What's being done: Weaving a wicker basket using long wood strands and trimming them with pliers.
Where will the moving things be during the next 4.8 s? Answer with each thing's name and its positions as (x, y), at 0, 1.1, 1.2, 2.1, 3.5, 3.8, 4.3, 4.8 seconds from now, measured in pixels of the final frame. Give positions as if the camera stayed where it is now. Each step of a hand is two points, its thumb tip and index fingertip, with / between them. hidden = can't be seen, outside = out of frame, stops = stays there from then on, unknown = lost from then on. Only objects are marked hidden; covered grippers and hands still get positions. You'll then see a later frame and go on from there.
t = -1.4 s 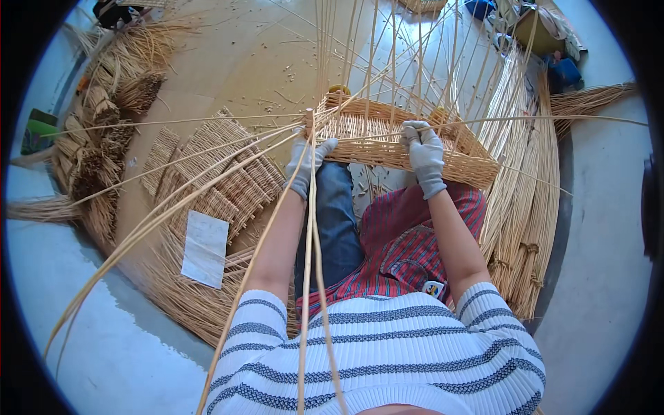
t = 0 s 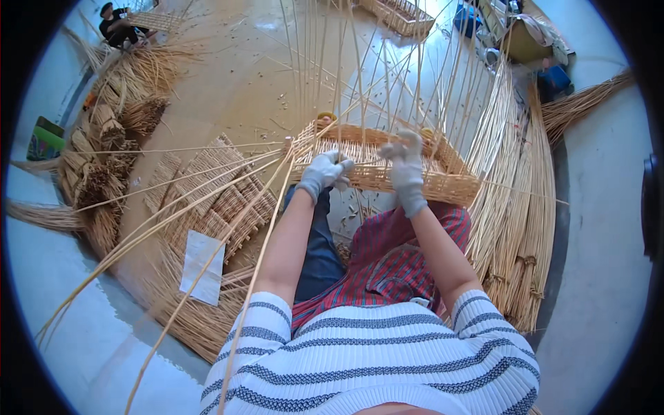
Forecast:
rectangular wicker basket: (382, 161) (395, 164) (402, 166) (395, 163) stops
long wicker strand: (399, 159) (456, 180) (459, 181) hidden hidden hidden hidden hidden
long wicker strand: hidden hidden hidden hidden (357, 126) (401, 161) (401, 166) (412, 152)
left hand: (352, 160)/(349, 163) (397, 161)/(384, 154) (411, 155)/(385, 136) (367, 212)/(375, 202) (301, 186)/(293, 157) (301, 185)/(292, 158) (338, 158)/(335, 154) (344, 155)/(336, 152)
right hand: (394, 144)/(398, 132) (454, 170)/(460, 160) (458, 169)/(461, 161) (417, 243)/(412, 238) (364, 125)/(352, 113) (408, 157)/(396, 153) (402, 162)/(403, 154) (405, 142)/(415, 125)

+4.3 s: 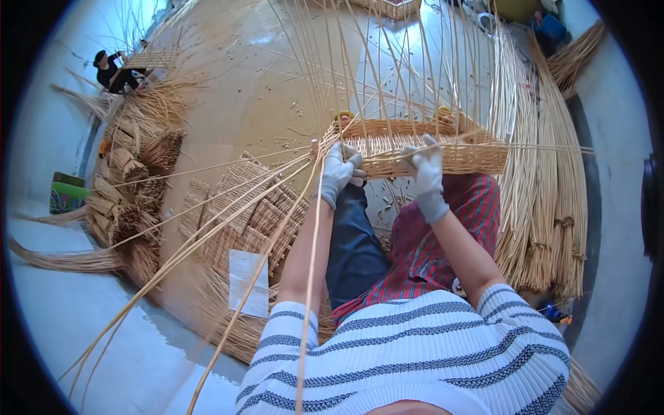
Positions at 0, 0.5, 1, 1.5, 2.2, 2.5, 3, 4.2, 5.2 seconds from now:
small blue tape measure: hidden hidden hidden hidden hidden (481, 246) (420, 243) (429, 214) hidden
long wicker strand: (423, 149) (430, 134) (470, 147) (476, 148) hidden hidden hidden hidden hidden
left hand: (361, 155)/(356, 151) (365, 150)/(357, 149) (373, 130)/(364, 124) (404, 140)/(397, 147) (391, 139)/(378, 124) (457, 233)/(462, 241) (406, 202)/(404, 206) (406, 234)/(408, 234) (320, 183)/(308, 177)
right hand: (423, 146)/(423, 138) (422, 125)/(428, 106) (454, 143)/(457, 140) (445, 110)/(450, 92) (448, 287)/(455, 277) (493, 240)/(475, 235) (426, 238)/(422, 237) (431, 193)/(422, 199) (433, 264)/(433, 252)

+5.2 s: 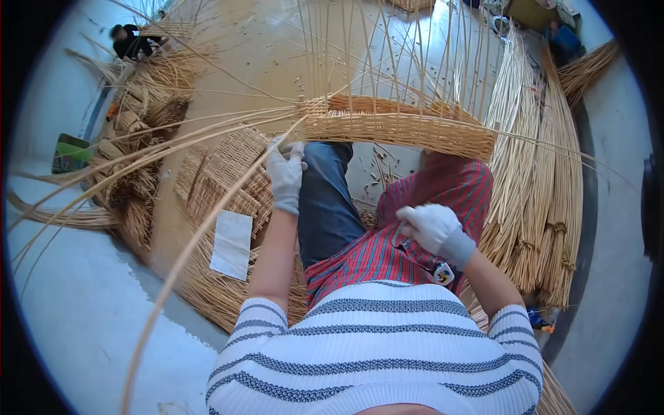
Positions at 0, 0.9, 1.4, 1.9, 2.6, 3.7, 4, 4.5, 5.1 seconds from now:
rectangular wicker basket: (396, 124) (396, 124) (396, 124) (396, 122) (404, 121) (385, 118) stops
long wicker strand: hidden (260, 222) (389, 103) (407, 99) (349, 47) (440, 117) (426, 111) hidden hidden
long wicker strand: hidden hidden hidden hidden hidden hidden (269, 186) (234, 134) (367, 75)
left hand: (301, 143)/(291, 138) (307, 109)/(293, 79) (277, 121)/(282, 115) (328, 121)/(325, 114) (318, 123)/(313, 119) (362, 113)/(357, 115) (328, 131)/(317, 128) (290, 137)/(289, 133) (331, 109)/(331, 108)
right hand: (403, 231)/(404, 219) (265, 224)/(277, 210) (405, 96)/(390, 107) (395, 102)/(393, 102) (338, 52)/(345, 23) (441, 104)/(438, 97) (396, 140)/(393, 133) (266, 137)/(237, 127) (372, 82)/(372, 72)

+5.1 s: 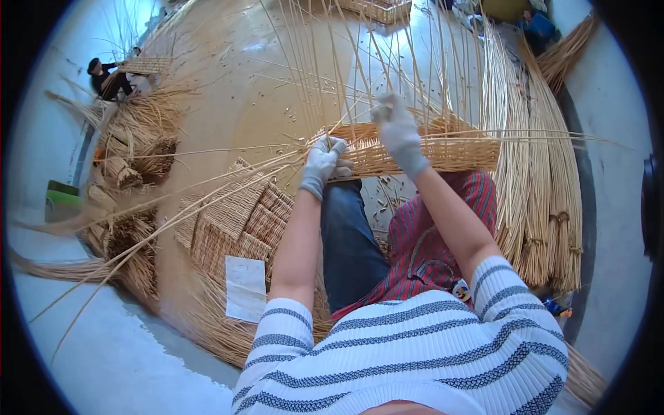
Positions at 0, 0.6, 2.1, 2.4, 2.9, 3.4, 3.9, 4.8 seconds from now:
rectangular wicker basket: (405, 147) (420, 151) (414, 151) stops
left hand: (343, 141)/(342, 140) (358, 141)/(345, 129) (382, 141)/(381, 126) (388, 145)/(386, 123) (398, 145)/(387, 126) (398, 140)/(388, 128) (397, 139)/(387, 127) (384, 140)/(380, 131)
right hand: (384, 111)/(383, 100) (445, 198)/(443, 190) (396, 192)/(388, 203) (396, 183)/(387, 196) (396, 181)/(387, 192) (396, 180)/(387, 190) (395, 180)/(386, 190) (413, 197)/(402, 200)

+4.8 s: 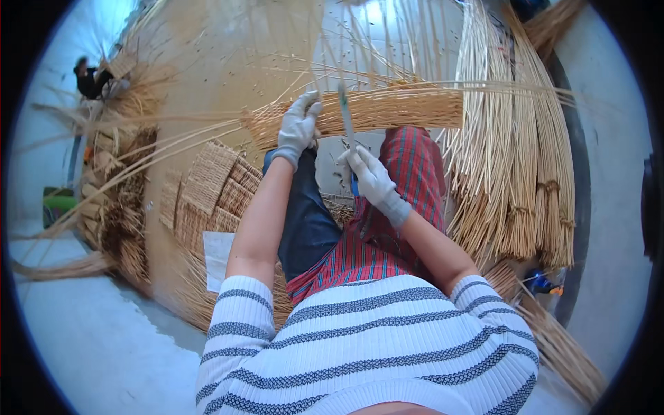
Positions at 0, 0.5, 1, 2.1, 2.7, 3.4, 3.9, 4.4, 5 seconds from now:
rectangular wicker basket: (355, 111) (375, 109) (369, 109) (348, 113) stops
small blue tape measure: (355, 186) (445, 272) (445, 272) hidden hidden hidden hidden hidden hidden
red-handled cutting pliers: hidden (444, 244) (444, 244) (490, 202) (525, 253) (467, 112) (376, 80) (358, 87) (371, 87)
small bunch of wicker strand ends: hidden hidden hidden (503, 101) (503, 101) (503, 101) (425, 152) (434, 143) (456, 128)
left hand: (319, 104)/(318, 96) (345, 102)/(344, 79) (361, 105)/(362, 82) (466, 236)/(473, 211) (462, 217)/(469, 210) (457, 173)/(453, 162) (423, 132)/(412, 112) (412, 107)/(404, 105) (426, 110)/(423, 105)
right hand: (350, 157)/(341, 162) (443, 225)/(447, 212) (414, 271)/(413, 272) (502, 213)/(505, 210) (531, 231)/(538, 236) (442, 147)/(455, 100) (400, 80)/(378, 53) (373, 69)/(366, 68) (392, 67)/(386, 65)

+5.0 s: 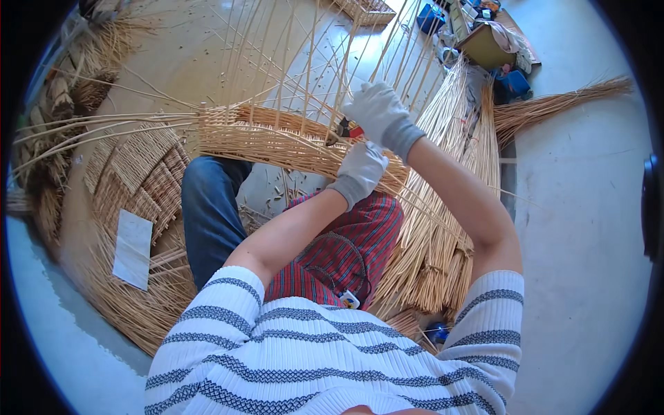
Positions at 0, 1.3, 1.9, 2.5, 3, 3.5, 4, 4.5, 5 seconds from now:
rectangular wicker basket: (301, 141) (301, 141) (309, 143) (310, 142) (314, 145) (309, 147) (307, 143) (313, 145) (313, 145)
red-handled cutting pliers: (347, 129) (404, 264) (404, 264) (404, 264) (404, 264) (404, 264) (404, 264) hidden hidden
small bunch of wicker strand ends: (405, 192) (341, 260) (300, 267) stops
long wicker strand: hidden hidden (354, 150) (338, 62) (392, 162) (360, 75) (402, 160) (396, 97) (428, 142)
left hand: (384, 166)/(381, 160) (233, 265)/(254, 258) (294, 129)/(288, 113) (304, 122)/(303, 123) (321, 152)/(322, 132) (315, 150)/(327, 125) (333, 130)/(314, 136) (360, 144)/(350, 141) (389, 176)/(395, 143)
right hand: (374, 119)/(369, 115) (362, 300)/(359, 300) (354, 151)/(346, 152) (338, 62)/(357, 39) (381, 158)/(382, 156) (365, 89)/(384, 64) (387, 158)/(385, 154) (398, 109)/(409, 90) (425, 148)/(438, 137)

